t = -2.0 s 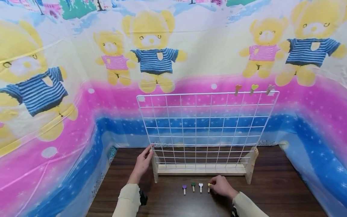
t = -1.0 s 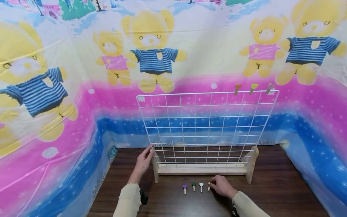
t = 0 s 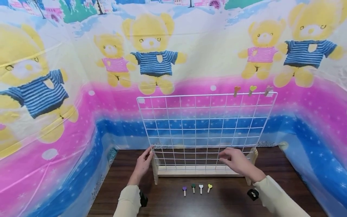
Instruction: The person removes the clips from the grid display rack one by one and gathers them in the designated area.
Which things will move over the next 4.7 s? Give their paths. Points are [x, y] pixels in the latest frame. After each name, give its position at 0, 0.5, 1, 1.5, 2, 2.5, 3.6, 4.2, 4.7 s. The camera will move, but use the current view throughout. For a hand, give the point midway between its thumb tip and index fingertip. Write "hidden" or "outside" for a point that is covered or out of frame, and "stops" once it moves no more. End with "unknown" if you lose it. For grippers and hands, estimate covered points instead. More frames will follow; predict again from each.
orange heart clip: [236, 90] [236, 90] [236, 90] [236, 90] [236, 91] [236, 91] [235, 93] [240, 84] [239, 100]
right hand: [213, 156] [219, 132] [225, 107] [230, 93] [227, 87] [228, 90] [226, 92] [235, 81] [232, 97]

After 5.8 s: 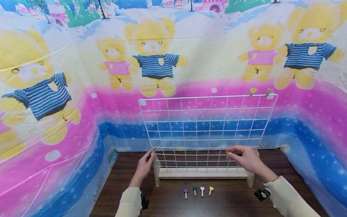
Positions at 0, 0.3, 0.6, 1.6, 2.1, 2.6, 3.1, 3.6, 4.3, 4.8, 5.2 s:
orange heart clip: [228, 155] [225, 163] [225, 171] [221, 189] [220, 192] stops
right hand: [220, 150] [218, 159] [217, 167] [215, 183] [214, 186] [212, 186] [212, 186] [216, 183] [222, 164] [227, 150] [231, 139]

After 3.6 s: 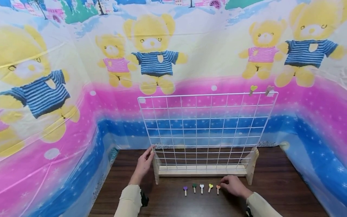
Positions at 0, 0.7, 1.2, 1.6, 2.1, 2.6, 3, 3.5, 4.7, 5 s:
right hand: [215, 180] [222, 162] [227, 148] [231, 137] [236, 119] [243, 102] [246, 89] stops

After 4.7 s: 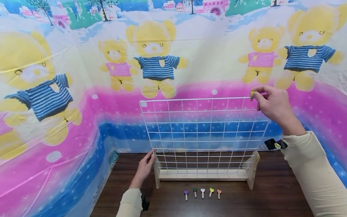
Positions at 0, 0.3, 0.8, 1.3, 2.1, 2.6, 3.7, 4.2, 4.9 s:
yellow heart clip: [253, 95] [253, 94] [256, 94] [253, 111] [243, 146] [238, 163] [229, 189] stops
right hand: [244, 94] [245, 93] [249, 92] [246, 109] [235, 143] [231, 159] [223, 183] [223, 187] [222, 186]

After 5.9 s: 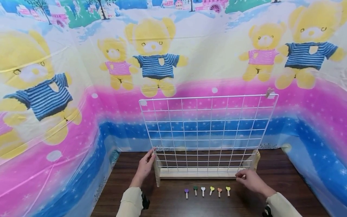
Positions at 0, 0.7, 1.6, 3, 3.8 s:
right hand: [229, 174] [244, 150] [265, 114] [259, 91] [261, 89]

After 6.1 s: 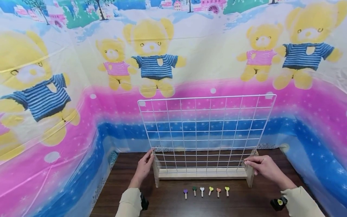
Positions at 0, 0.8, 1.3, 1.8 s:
pale pink heart clip: [247, 164] [238, 182] [237, 188] [236, 189]
right hand: [237, 159] [229, 175] [229, 182] [229, 184]

